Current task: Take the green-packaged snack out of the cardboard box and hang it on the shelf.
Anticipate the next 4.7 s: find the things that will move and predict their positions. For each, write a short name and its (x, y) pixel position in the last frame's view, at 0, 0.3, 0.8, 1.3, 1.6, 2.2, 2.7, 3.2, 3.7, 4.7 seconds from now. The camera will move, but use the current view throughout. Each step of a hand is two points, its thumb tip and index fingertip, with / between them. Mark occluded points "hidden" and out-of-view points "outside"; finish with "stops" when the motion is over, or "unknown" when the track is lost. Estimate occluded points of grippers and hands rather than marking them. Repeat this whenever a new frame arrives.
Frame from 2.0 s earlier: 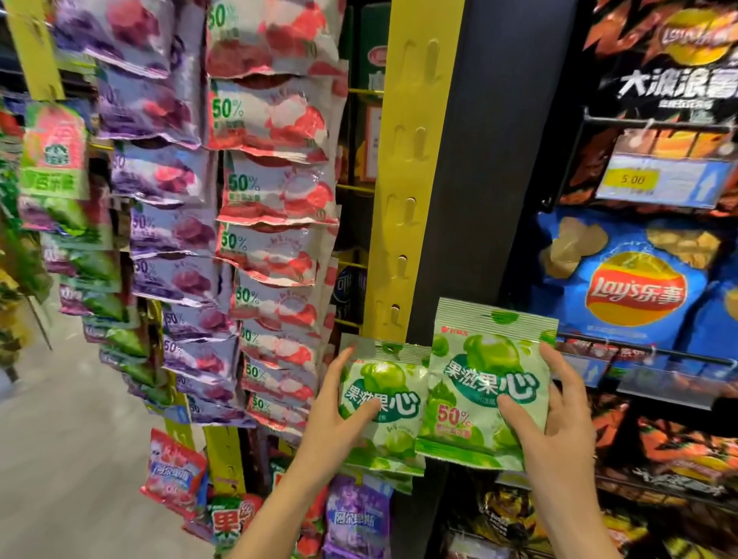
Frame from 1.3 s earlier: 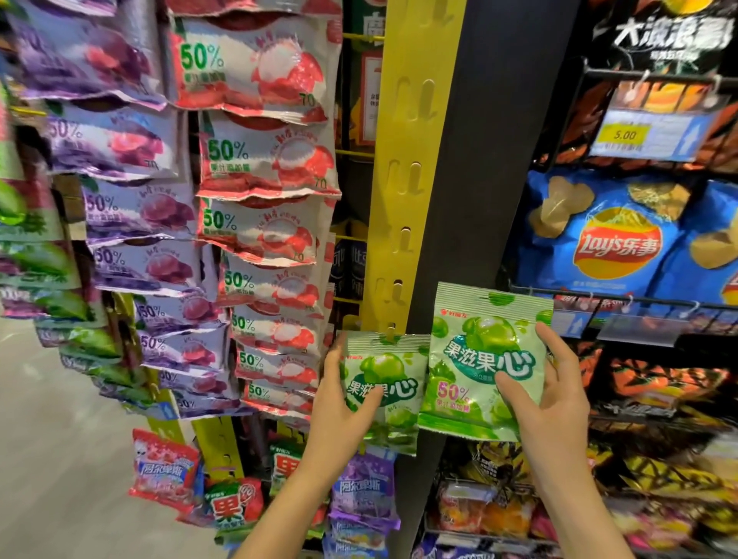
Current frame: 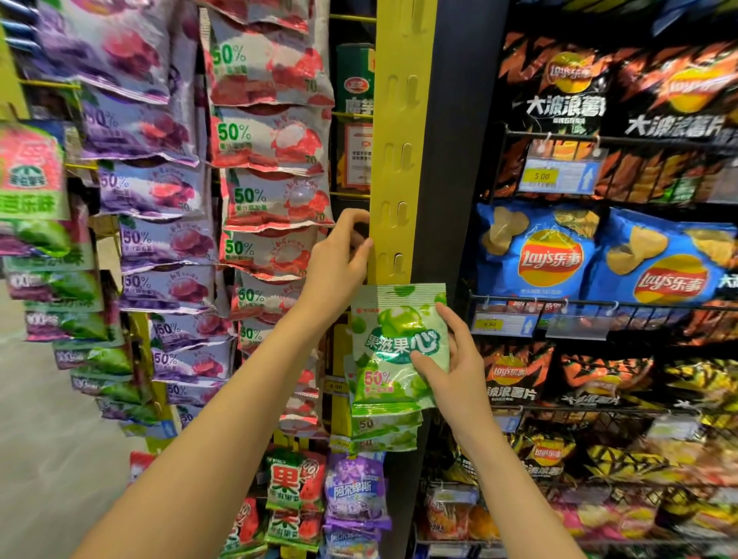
green apple gummy packet: (398, 347) (394, 357) (385, 360) (379, 355) stops
left hand: (370, 235)/(373, 216) (369, 236)/(373, 217) (368, 242)/(368, 218) (379, 321)/(384, 297) (441, 399)/(448, 376) (628, 500)/(620, 474) outside outside outside outside
right hand: (411, 353)/(431, 305) (408, 361)/(426, 311) (395, 365)/(413, 317) (440, 360)/(449, 336) (536, 415)/(541, 388) outside outside outside outside outside

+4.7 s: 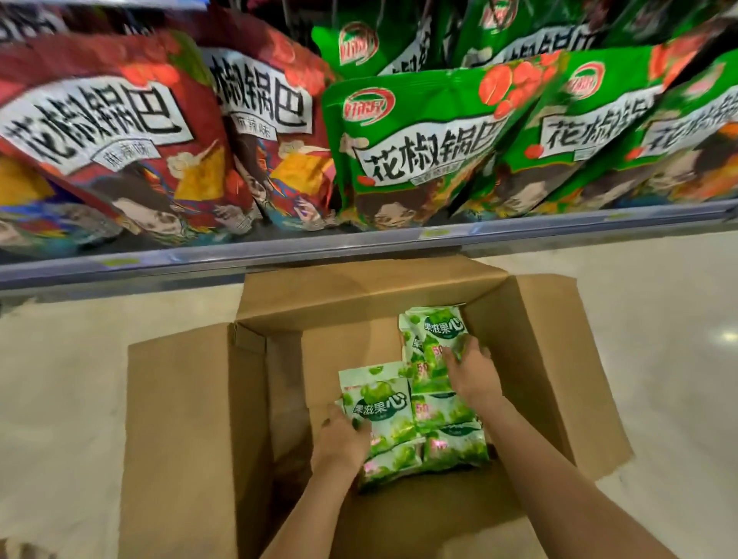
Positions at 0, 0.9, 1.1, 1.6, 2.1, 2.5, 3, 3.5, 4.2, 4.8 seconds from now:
green apple gummy packet: (378, 406) (352, 396) (343, 381) (277, 362) hidden hidden hidden hidden hidden hidden
green apple gummy packet: (436, 343) (428, 350) (430, 360) (676, 384) hidden hidden hidden hidden hidden hidden
left hand: (367, 416)/(342, 405) (354, 404)/(348, 389) (347, 394)/(343, 378) (277, 406)/(255, 366) unknown
right hand: (446, 348)/(463, 340) (430, 356)/(443, 342) (424, 369)/(440, 353) unknown

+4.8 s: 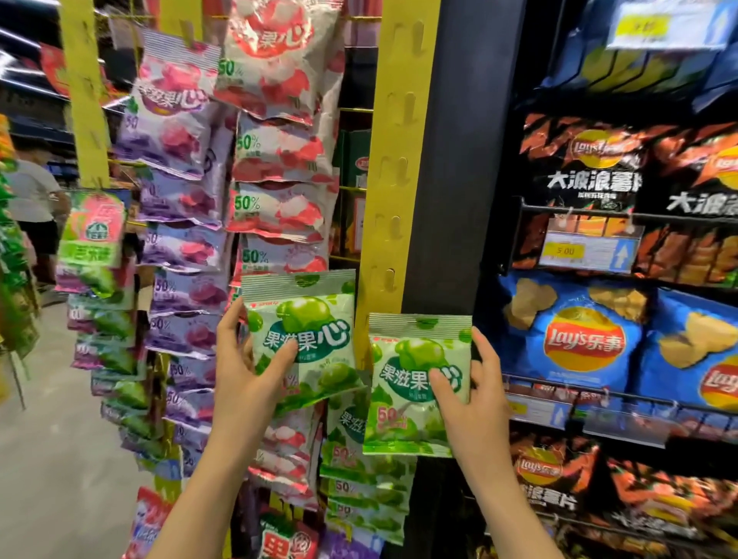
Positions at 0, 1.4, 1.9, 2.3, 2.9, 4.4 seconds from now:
green apple gummy packet: (302, 338) (294, 336) (363, 332) (379, 333) (374, 345) hidden
green apple gummy packet: (417, 384) (330, 418) (330, 418) (330, 418) (330, 418) hidden
left hand: (292, 336)/(240, 289) (285, 333)/(250, 274) (353, 328)/(328, 267) (369, 325)/(345, 269) (369, 352)/(352, 299) outside
right hand: (428, 371)/(462, 325) (410, 355)/(442, 326) (407, 199)/(404, 193) (405, 196)/(393, 195) (413, 211)/(408, 205) outside

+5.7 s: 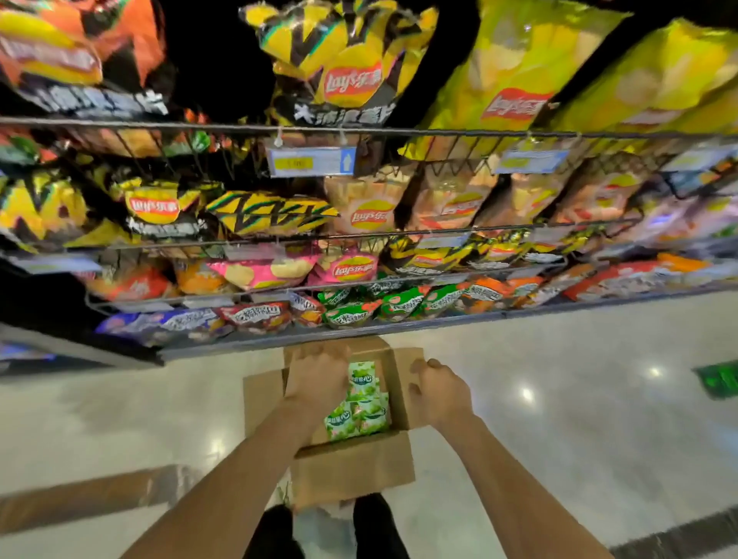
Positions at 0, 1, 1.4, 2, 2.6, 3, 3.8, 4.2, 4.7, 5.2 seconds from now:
green apple gummy packet: (339, 421) (339, 421) (339, 417) (340, 418) (324, 405) (321, 397) outside hidden hidden hidden
green apple gummy packet: (362, 379) (362, 379) (360, 380) (359, 381) (360, 385) (365, 384) (310, 429) outside hidden hidden
left hand: (339, 367)/(338, 349) (339, 412)/(333, 403) (334, 416)/(326, 411) (342, 427)/(328, 421) (328, 414)/(322, 405) (328, 407)/(323, 396) outside unknown
right hand: (412, 377)/(412, 361) (370, 397)/(373, 387) (366, 389)/(374, 379) (356, 390)/(362, 384) (365, 389)/(363, 385) (370, 389)/(365, 382) (321, 467)/(322, 385) unknown

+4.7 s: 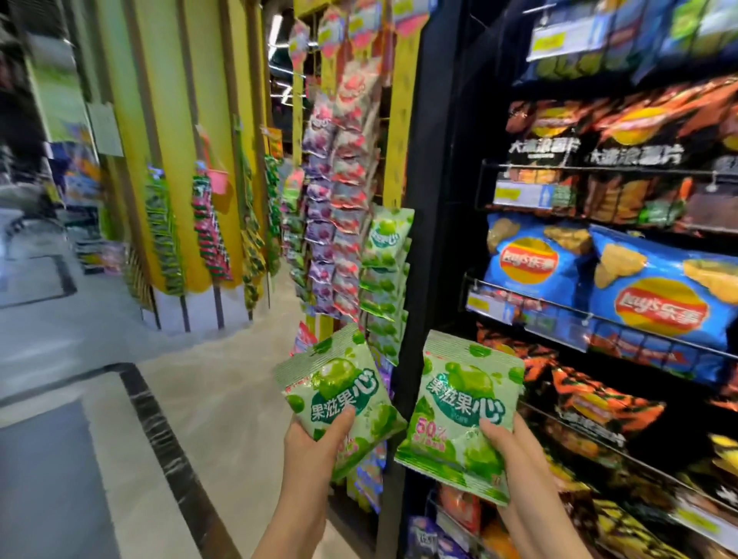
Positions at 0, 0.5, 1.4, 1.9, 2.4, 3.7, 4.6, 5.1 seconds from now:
green apple gummy packet: (340, 399) (331, 271) (339, 189) (336, 196) (338, 194) (395, 179) (389, 182) (389, 182)
green apple gummy packet: (462, 413) (413, 280) (377, 198) (382, 205) (375, 206) (370, 221) stops
left hand: (354, 410)/(342, 393) (344, 274)/(334, 266) (343, 194)/(346, 181) (342, 202)/(340, 192) (341, 195)/(347, 185) (392, 171)/(389, 144) (385, 212)/(382, 194) (446, 312)/(452, 294)
right hand: (472, 412)/(479, 392) (420, 277)/(422, 271) (394, 198)/(408, 171) (399, 205)/(416, 181) (393, 207)/(411, 190) (430, 164)/(437, 116) (446, 217)/(461, 195) (490, 311)/(513, 294)

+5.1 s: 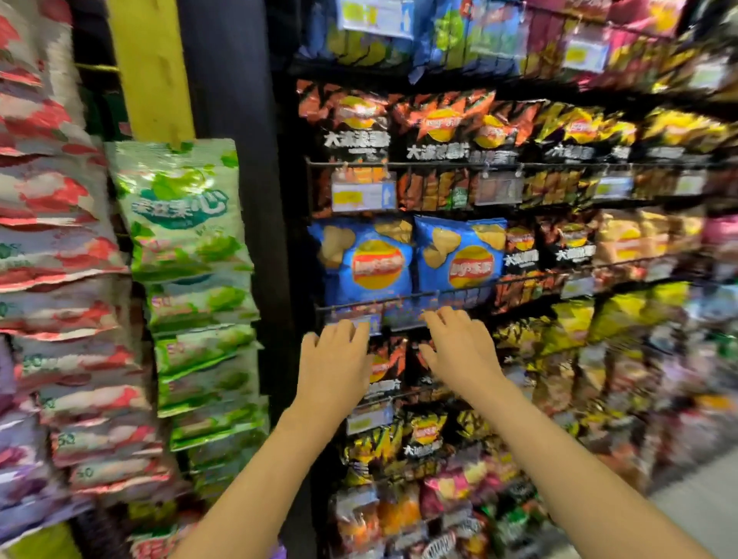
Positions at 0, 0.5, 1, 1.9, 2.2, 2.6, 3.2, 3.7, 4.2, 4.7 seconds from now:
left hand: (365, 365)/(357, 339) (559, 443)/(547, 415) (621, 501)/(608, 479) (595, 540)/(580, 521) outside/(579, 549) outside outside outside outside outside
right hand: (417, 335)/(420, 306) (619, 451)/(608, 419) (700, 537)/(683, 498) outside/(657, 550) outside outside outside outside outside outside

